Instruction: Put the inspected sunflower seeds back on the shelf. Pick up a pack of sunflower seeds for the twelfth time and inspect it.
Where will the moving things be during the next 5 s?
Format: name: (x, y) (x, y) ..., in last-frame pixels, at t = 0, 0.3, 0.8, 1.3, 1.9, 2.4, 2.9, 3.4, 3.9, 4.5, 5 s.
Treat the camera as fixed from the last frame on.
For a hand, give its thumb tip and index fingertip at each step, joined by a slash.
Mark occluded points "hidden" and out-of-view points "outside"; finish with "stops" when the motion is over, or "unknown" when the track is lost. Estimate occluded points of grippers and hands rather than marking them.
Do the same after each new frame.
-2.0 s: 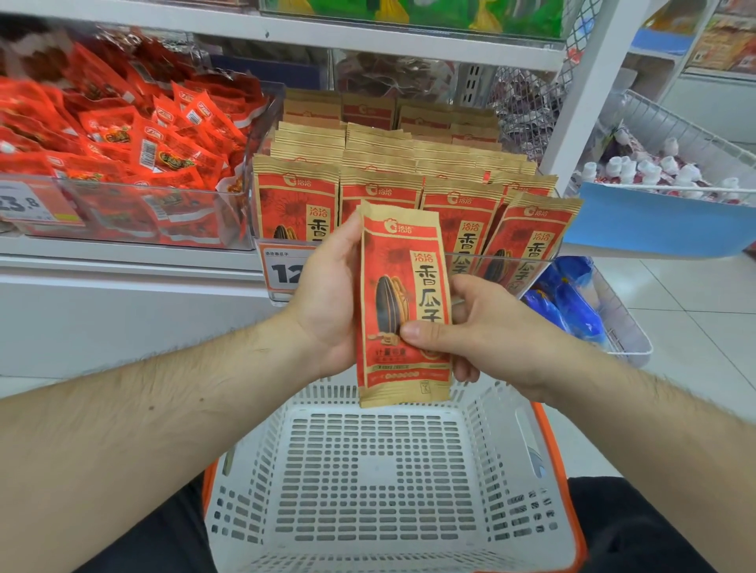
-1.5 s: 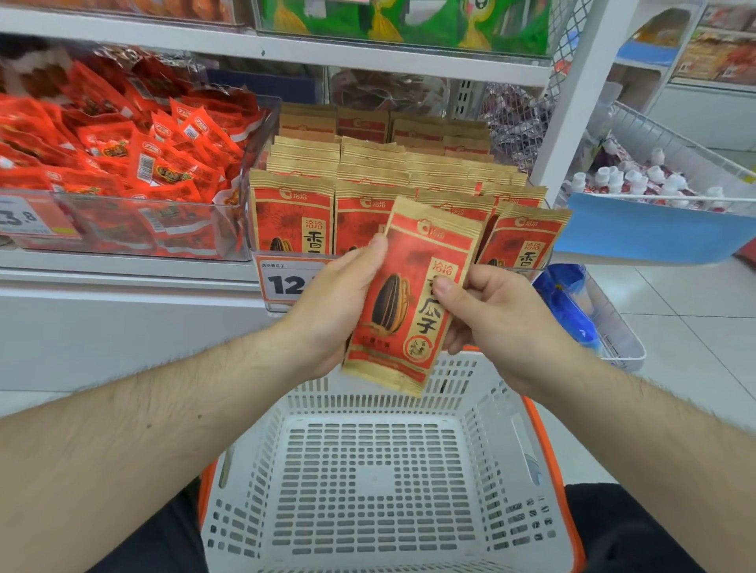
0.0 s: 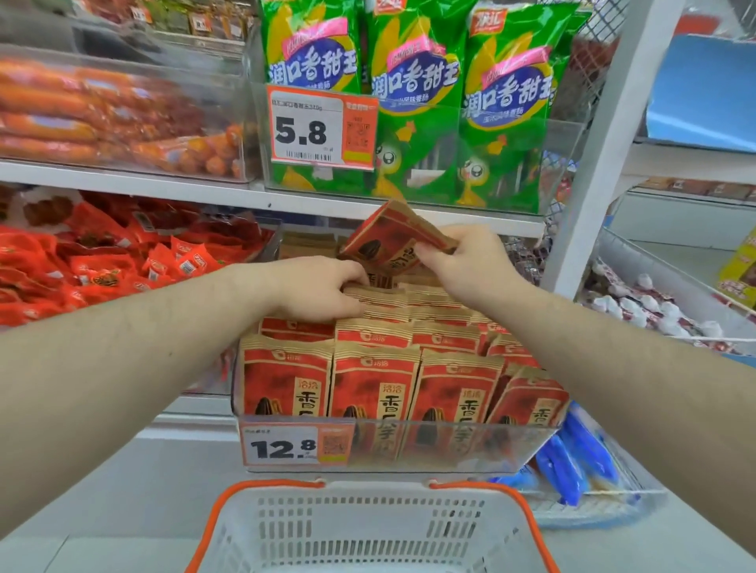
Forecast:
red and tan sunflower seed pack: (393, 242) (384, 268) (365, 266) (358, 265) hidden hidden hidden hidden hidden hidden hidden
red and tan sunflower seed pack: hidden hidden hidden hidden (381, 266) (422, 190) (416, 391) (389, 512) (393, 523) (381, 512) (376, 516)
left hand: (366, 306)/(371, 286) (366, 306)/(372, 292) (366, 306)/(362, 299) (366, 304)/(364, 296) (357, 259)/(378, 255) (389, 115)/(389, 69) (387, 257)/(433, 278) (372, 381)/(411, 398) (359, 384)/(400, 399) (342, 381)/(383, 396) (335, 382)/(370, 403)
right hand: (417, 245)/(427, 271) (393, 270)/(392, 264) (382, 264)/(372, 246) (352, 251)/(356, 269) (367, 258)/(372, 263) (440, 136)/(436, 133) (449, 262)/(440, 325) (424, 386)/(429, 452) (425, 435)/(426, 500) (407, 469)/(412, 540) (402, 532)/outside

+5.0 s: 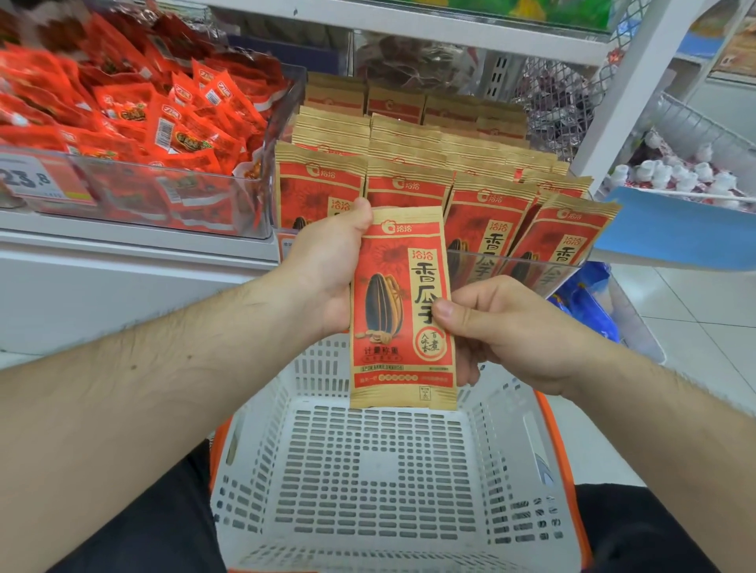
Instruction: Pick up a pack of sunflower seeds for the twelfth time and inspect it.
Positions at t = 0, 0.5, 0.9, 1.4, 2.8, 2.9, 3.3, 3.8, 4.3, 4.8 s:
red and tan sunflower seed pack: (402, 308) (401, 309) (407, 306) (415, 343) (420, 336) (416, 332) (418, 330) (403, 322) (412, 318) (412, 311)
left hand: (366, 202)/(398, 230) (361, 201)/(399, 233) (384, 216)/(418, 239) (426, 242)/(456, 281) (414, 223)/(451, 298) (410, 220)/(448, 284) (404, 222)/(431, 282) (386, 217)/(435, 271) (389, 214)/(435, 250) (391, 221)/(425, 246)
right hand: (426, 307)/(430, 353) (430, 375)/(408, 345) (429, 385)/(414, 331) (448, 266)/(442, 314) (426, 343)/(449, 365) (426, 354)/(439, 381) (430, 387)/(432, 400) (418, 347)/(434, 372) (410, 315)/(412, 337) (407, 316)/(415, 316)

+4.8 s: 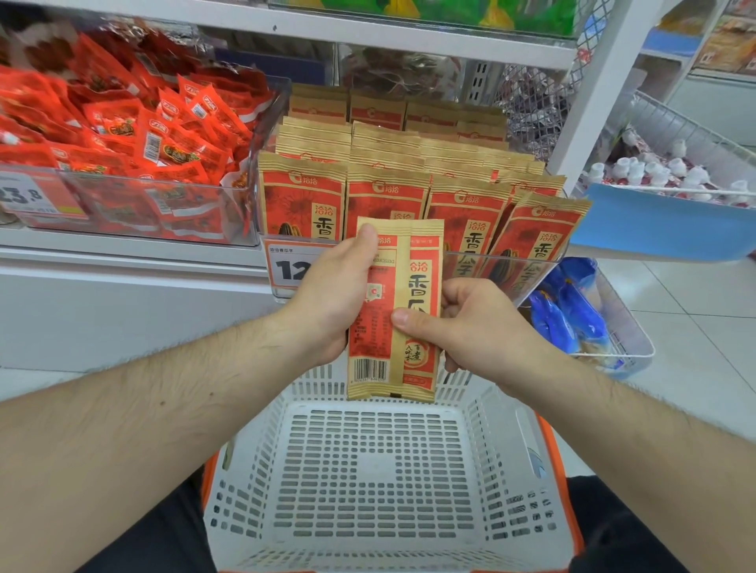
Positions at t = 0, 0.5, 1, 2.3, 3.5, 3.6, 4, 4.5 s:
red and tan sunflower seed pack: (396, 310) (407, 321) (403, 323) (414, 357) (399, 325) (393, 323) (396, 318) (417, 279)
left hand: (372, 224)/(406, 246) (374, 228)/(414, 260) (356, 241)/(396, 271) (428, 268)/(452, 347) (384, 242)/(407, 285) (378, 239)/(404, 280) (366, 223)/(427, 264) (398, 238)/(420, 257)
right hand: (391, 314)/(399, 314) (442, 256)/(425, 295) (420, 290)/(423, 323) (423, 283)/(425, 311) (418, 390)/(421, 394) (410, 382)/(423, 383) (395, 322)/(406, 317) (428, 285)/(430, 277)

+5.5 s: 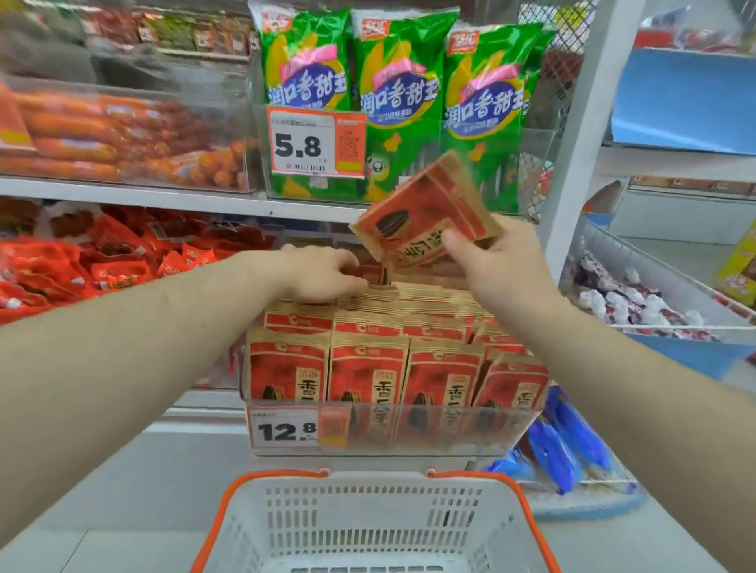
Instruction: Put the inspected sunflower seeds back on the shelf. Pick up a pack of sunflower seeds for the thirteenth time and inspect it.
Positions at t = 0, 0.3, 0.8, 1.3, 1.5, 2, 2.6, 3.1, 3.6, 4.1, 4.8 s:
red and tan sunflower seed pack: (423, 217) (386, 243) (372, 271) hidden hidden hidden hidden hidden hidden hidden hidden
red and tan sunflower seed pack: hidden hidden hidden hidden hidden (380, 272) (389, 183) (391, 429) (393, 504) (386, 490) (374, 481)
left hand: (369, 279)/(358, 261) (378, 292)/(367, 294) (376, 291)/(368, 292) (371, 294)/(370, 286) (371, 297)/(364, 291) (370, 276)/(365, 275) (366, 65)/(388, 21) (361, 323)/(403, 329) (360, 388)/(404, 397) (351, 380)/(398, 393) (333, 377)/(376, 391)
right hand: (441, 224)/(438, 240) (407, 243)/(406, 265) (391, 274)/(388, 264) (378, 278)/(375, 289) (369, 272)/(368, 292) (388, 272)/(384, 272) (438, 107)/(440, 150) (414, 321)/(419, 360) (419, 387)/(419, 432) (412, 412)/(412, 469) (397, 440)/(407, 502)

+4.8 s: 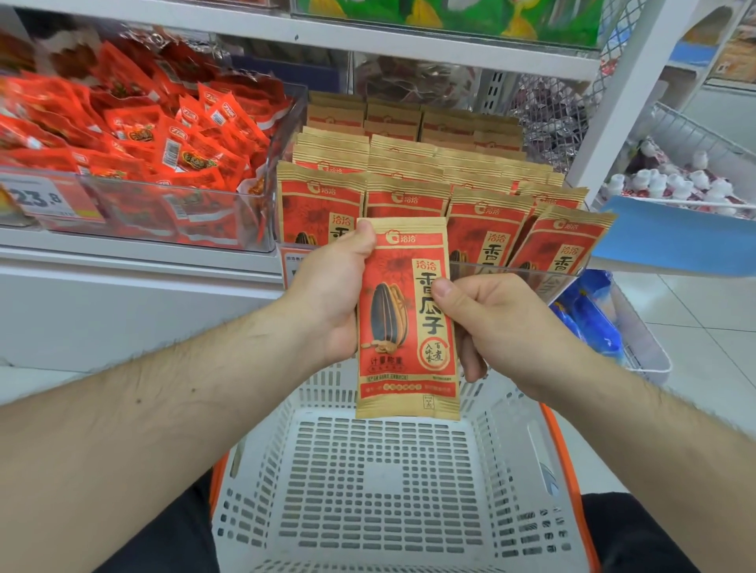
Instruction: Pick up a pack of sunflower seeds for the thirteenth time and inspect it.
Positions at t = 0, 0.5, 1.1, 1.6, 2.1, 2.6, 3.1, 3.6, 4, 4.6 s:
red and tan sunflower seed pack: (406, 319) (405, 316) (398, 317) (401, 337) (424, 371) (416, 350) (415, 347) (410, 331) stops
left hand: (368, 220)/(411, 240) (360, 229)/(401, 255) (358, 231)/(396, 261) (400, 255)/(437, 296) (437, 262)/(470, 295) (418, 242)/(461, 321) (413, 237)/(449, 316) (395, 223)/(432, 291) (391, 227)/(431, 294) (391, 228)/(445, 268)
right hand: (432, 281)/(437, 338) (430, 297)/(430, 334) (426, 371)/(401, 321) (417, 309)/(418, 343) (438, 294)/(440, 319) (429, 308)/(436, 343) (427, 335)/(447, 365) (415, 369)/(436, 395) (419, 367)/(428, 402) (403, 343)/(410, 351)

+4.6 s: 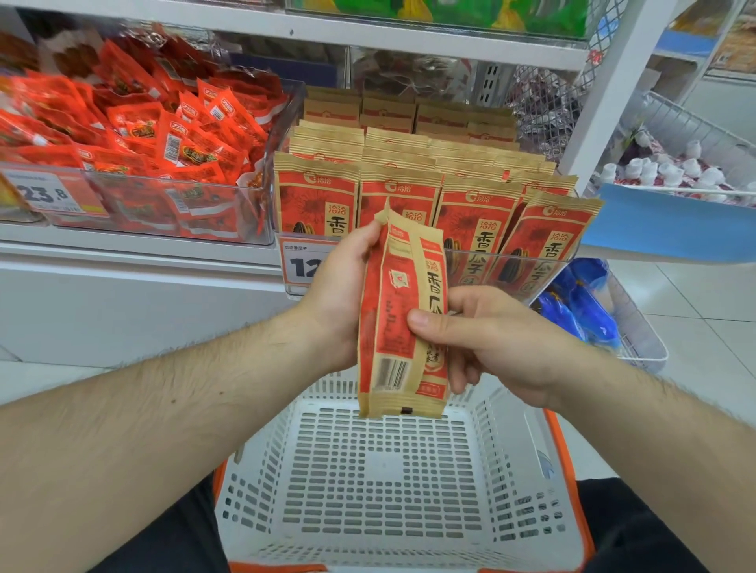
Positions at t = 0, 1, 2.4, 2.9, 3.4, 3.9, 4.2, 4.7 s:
red and tan sunflower seed pack: (403, 317) (422, 316) (399, 316) (411, 340) (416, 359) (413, 350) (411, 346) (403, 324)
left hand: (384, 215)/(437, 254) (396, 230)/(436, 261) (382, 244)/(409, 273) (420, 262)/(458, 302) (445, 258)/(456, 354) (420, 243)/(449, 332) (417, 238)/(442, 317) (394, 219)/(417, 277)
right hand: (394, 323)/(403, 333) (460, 248)/(445, 310) (426, 379)/(405, 330) (443, 280)/(436, 314) (426, 295)/(425, 323) (415, 307)/(426, 336) (414, 322)/(429, 349) (407, 369)/(430, 388)

